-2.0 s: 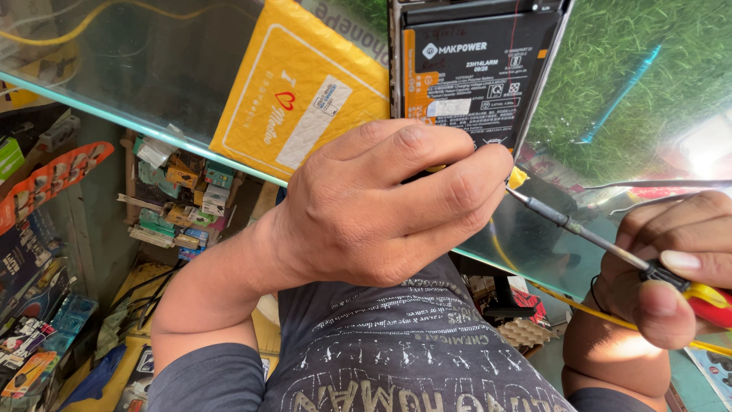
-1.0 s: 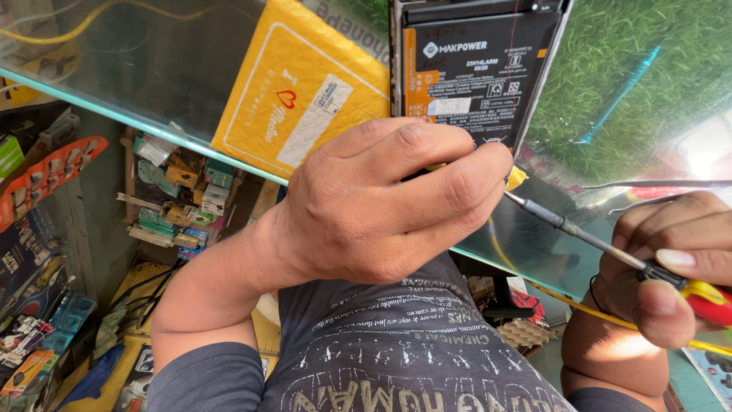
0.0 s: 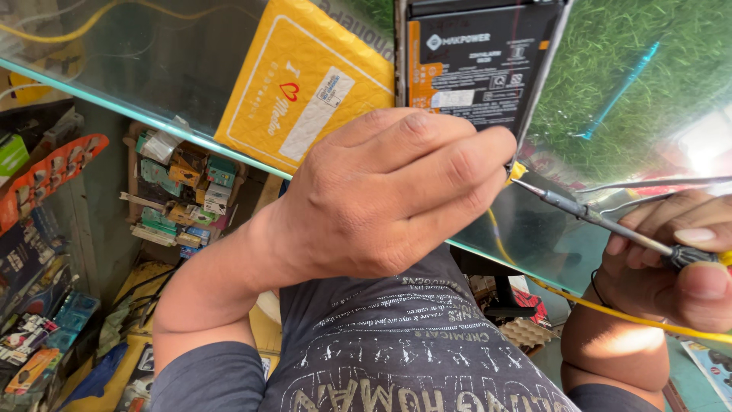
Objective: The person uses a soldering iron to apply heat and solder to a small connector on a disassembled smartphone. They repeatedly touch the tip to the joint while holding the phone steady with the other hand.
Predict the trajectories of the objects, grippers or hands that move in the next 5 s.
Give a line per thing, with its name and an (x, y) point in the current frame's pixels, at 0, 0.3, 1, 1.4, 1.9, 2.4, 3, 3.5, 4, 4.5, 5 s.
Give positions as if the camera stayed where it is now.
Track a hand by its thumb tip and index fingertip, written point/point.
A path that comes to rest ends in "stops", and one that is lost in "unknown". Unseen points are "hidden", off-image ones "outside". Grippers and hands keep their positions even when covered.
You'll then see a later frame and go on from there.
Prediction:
yellow and red soldering iron: (683, 256) (659, 250) (658, 257) (662, 256) (660, 255) (656, 256) (656, 256) (653, 254) (652, 254) (656, 250) (658, 253)
disassembled smartphone: (480, 32) (455, 43) (471, 83) (474, 81) (477, 78) (476, 75) (476, 72) (473, 69) stops
left hand: (453, 193)/(478, 171) (439, 187)/(470, 163) (453, 182)/(494, 169) (448, 179)/(499, 165) (453, 176)/(497, 169) (456, 177)/(504, 167) (455, 175)/(501, 165) (457, 172)/(504, 161) (457, 175)/(501, 163) (454, 172)/(496, 160) (454, 171)/(494, 162)
right hand: (714, 275)/(683, 241) (686, 270)/(659, 236) (677, 276)/(651, 242) (682, 275)/(654, 239) (678, 273)/(652, 240) (672, 272)/(650, 238) (673, 275)/(650, 240) (670, 272)/(650, 238) (671, 271)/(651, 237) stops

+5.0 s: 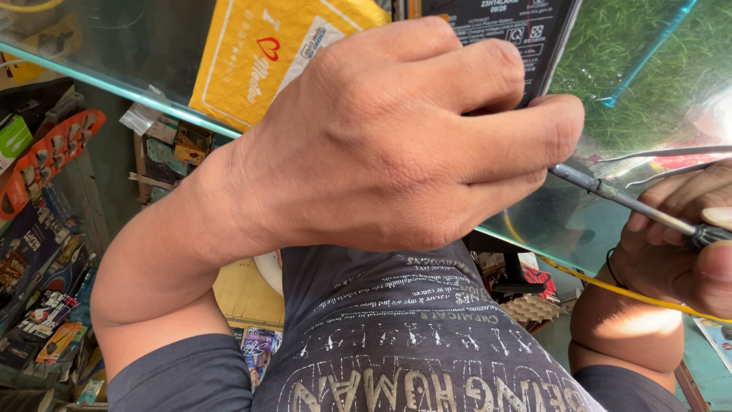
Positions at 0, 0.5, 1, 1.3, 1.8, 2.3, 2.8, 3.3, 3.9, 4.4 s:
yellow and red soldering iron: (703, 236) (697, 235) outside outside outside outside outside outside outside outside
right hand: (726, 256)/(699, 217) (716, 257)/(695, 220) outside/(705, 230) outside/(710, 227) outside/(709, 231) outside/(709, 230) outside/(711, 229) outside/(711, 229) stops

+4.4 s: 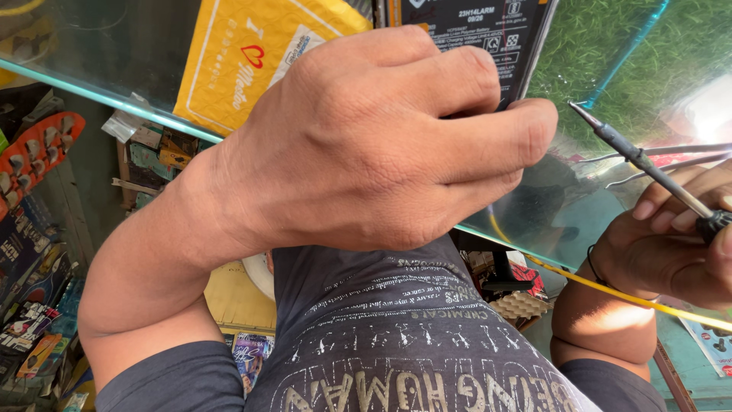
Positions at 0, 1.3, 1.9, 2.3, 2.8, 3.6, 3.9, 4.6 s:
yellow and red soldering iron: (715, 225) (684, 244) (676, 239) (670, 240) (671, 239) (670, 240) (668, 240) (666, 246)
left hand: (462, 143)/(509, 135) (470, 148)/(505, 139) (470, 156)/(510, 144) (458, 159)/(510, 144) (471, 157)/(511, 146) (473, 160)/(513, 149) (473, 162)/(512, 147) (477, 156)/(513, 140)
right hand: outside/(694, 224) (712, 265)/(685, 224) (708, 266)/(688, 213) (701, 269)/(684, 214) (702, 268)/(685, 214) (700, 264)/(684, 213) (691, 264)/(683, 216) (681, 274)/(672, 229)

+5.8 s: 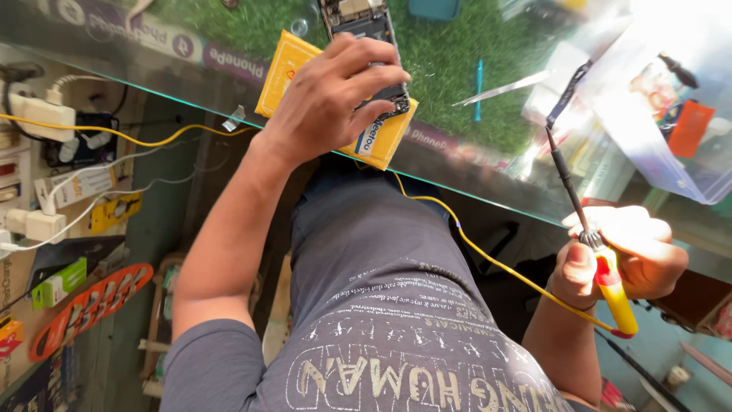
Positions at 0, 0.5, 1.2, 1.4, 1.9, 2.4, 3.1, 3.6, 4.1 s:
yellow and red soldering iron: (591, 239) (658, 218) (691, 193) (694, 189) (679, 171) (650, 172) (514, 151) (506, 199) (525, 231)
left hand: (390, 106)/(399, 75) (365, 147)/(361, 127) (467, 205)/(478, 189) (446, 214)/(453, 200) (325, 217)/(319, 211) (360, 297)/(356, 293) (302, 205)/(299, 201) (396, 128)/(394, 95) (377, 146)/(387, 127)
right hand: (579, 245)/(623, 235) (665, 241)/(665, 210) (731, 195)/(688, 192) outside/(690, 187) (706, 186)/(681, 163) (685, 183)/(650, 165) (521, 164)/(524, 144) (504, 209)/(520, 192) (522, 239)/(538, 221)

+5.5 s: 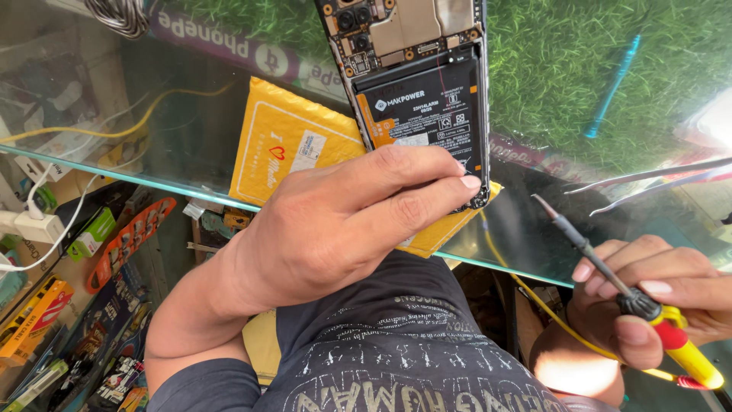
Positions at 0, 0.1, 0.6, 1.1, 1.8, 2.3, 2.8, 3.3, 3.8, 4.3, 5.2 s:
yellow and red soldering iron: (638, 304) (637, 303) (630, 298) (627, 301) (609, 312) (618, 311) (634, 320) (625, 288) (649, 308) (646, 303) (656, 304)
disassembled smartphone: (414, 97) (415, 96) (427, 91) (432, 89) (416, 101) (411, 100) (409, 99) (416, 96) (410, 99) (403, 99) (402, 98)
left hand: (419, 208)/(467, 184) (418, 210)/(471, 184) (426, 205)/(465, 187) (434, 230)/(458, 209) (442, 237)/(461, 202) (447, 235)/(467, 197) (438, 225)/(472, 192) (453, 210)/(479, 190) (469, 206)/(476, 182) (446, 211)/(477, 190) (432, 216)/(475, 187)
right hand: (636, 319)/(664, 285) (638, 318)/(664, 284) (627, 309)/(664, 276) (622, 313)/(660, 282) (611, 318)/(634, 285) (613, 316)/(638, 287) (622, 325)/(658, 295) (596, 289)/(660, 277) (634, 320)/(668, 291) (642, 308)/(656, 273) (650, 311)/(662, 274)

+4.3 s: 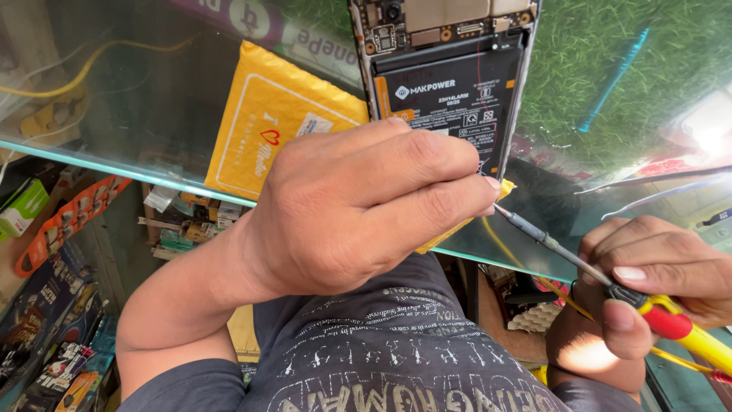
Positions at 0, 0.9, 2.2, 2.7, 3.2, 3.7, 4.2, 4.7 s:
yellow and red soldering iron: (623, 295) (632, 295) (619, 297) (656, 303) (670, 288) (664, 288) (664, 283) (654, 272)
disassembled smartphone: (444, 82) (446, 84) (444, 83) (447, 79) (429, 83) (422, 83) (418, 80) (411, 79)
left hand: (449, 208)/(489, 187) (433, 214)/(486, 184) (433, 216)/(485, 187) (440, 216)/(481, 185) (434, 233)/(474, 201) (438, 232)/(458, 201) (434, 240)/(476, 206) (429, 218)/(472, 185)
right hand: (619, 299)/(636, 267) (625, 302)/(641, 267) (608, 300)/(626, 275) (641, 320)/(663, 285) (658, 309)/(674, 263) (652, 314)/(665, 265) (651, 311)/(665, 260) (641, 296)/(663, 250)

